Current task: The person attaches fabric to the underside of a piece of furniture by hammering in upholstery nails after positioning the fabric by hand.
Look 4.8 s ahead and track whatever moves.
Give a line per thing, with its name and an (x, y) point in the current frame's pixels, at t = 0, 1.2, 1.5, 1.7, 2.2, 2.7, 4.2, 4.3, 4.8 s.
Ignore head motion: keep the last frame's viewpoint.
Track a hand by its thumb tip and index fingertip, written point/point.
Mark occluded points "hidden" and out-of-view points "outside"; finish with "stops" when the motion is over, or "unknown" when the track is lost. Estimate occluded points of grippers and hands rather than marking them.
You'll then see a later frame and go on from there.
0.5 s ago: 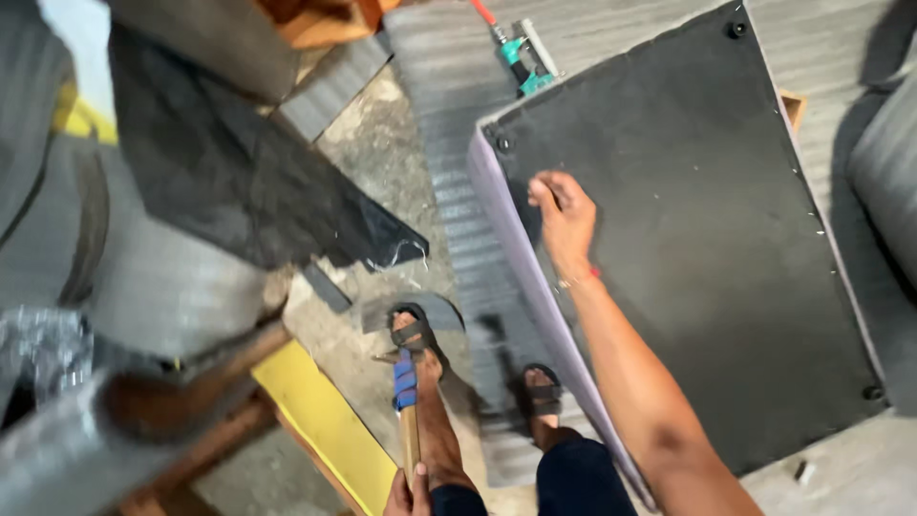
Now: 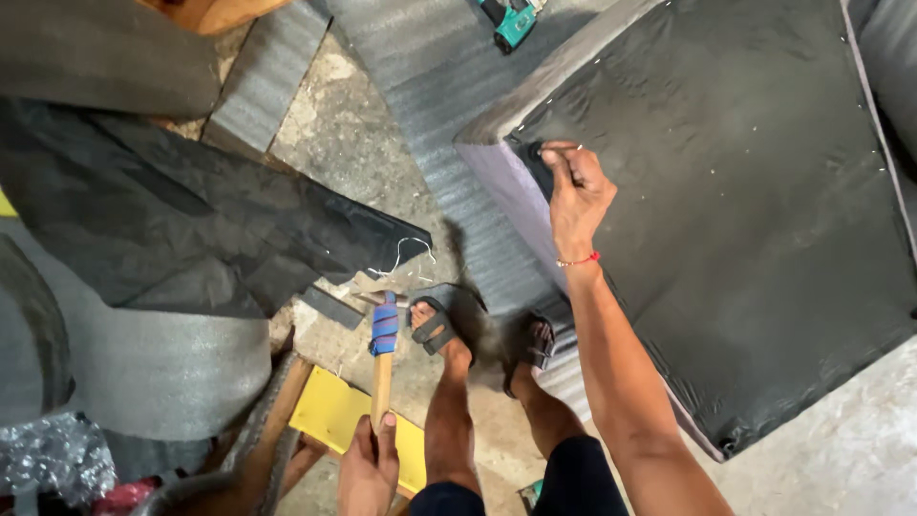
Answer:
hammer with blue-wrapped wooden handle: (383, 351) (524, 223) (487, 238) (497, 232) (513, 254) (504, 218) (518, 221) (508, 223) (507, 231)
left hand: (392, 417)/(384, 424) (504, 297)/(480, 294) (498, 314)/(472, 310) (497, 302)/(474, 306) (508, 307)/(487, 304) (498, 285)/(475, 290) stops
right hand: (551, 153)/(554, 160) (560, 165)/(567, 146) stops

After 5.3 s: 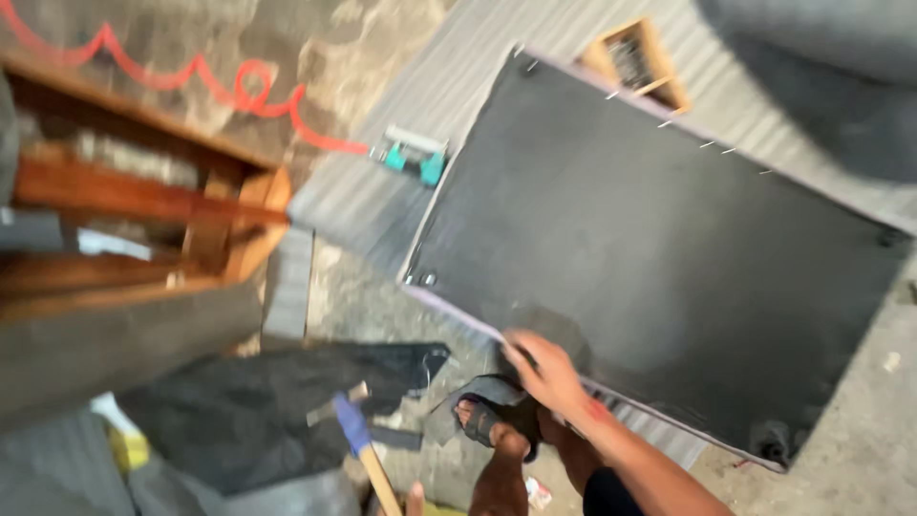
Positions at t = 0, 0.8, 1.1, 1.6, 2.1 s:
hammer with blue-wrapped wooden handle: (365, 453) (430, 151) (515, 109) outside (846, 302)
gray upholstered ottoman with black underside: (645, 258) (644, 237) (729, 272) outside outside
left hand: (427, 427)/(420, 427) (455, 183)/(439, 174) (550, 196)/(530, 177) outside/(906, 323) (860, 379)/(811, 339)
right hand: (517, 354)/(516, 339) (836, 433)/(827, 434) (861, 469)/(845, 471) outside outside

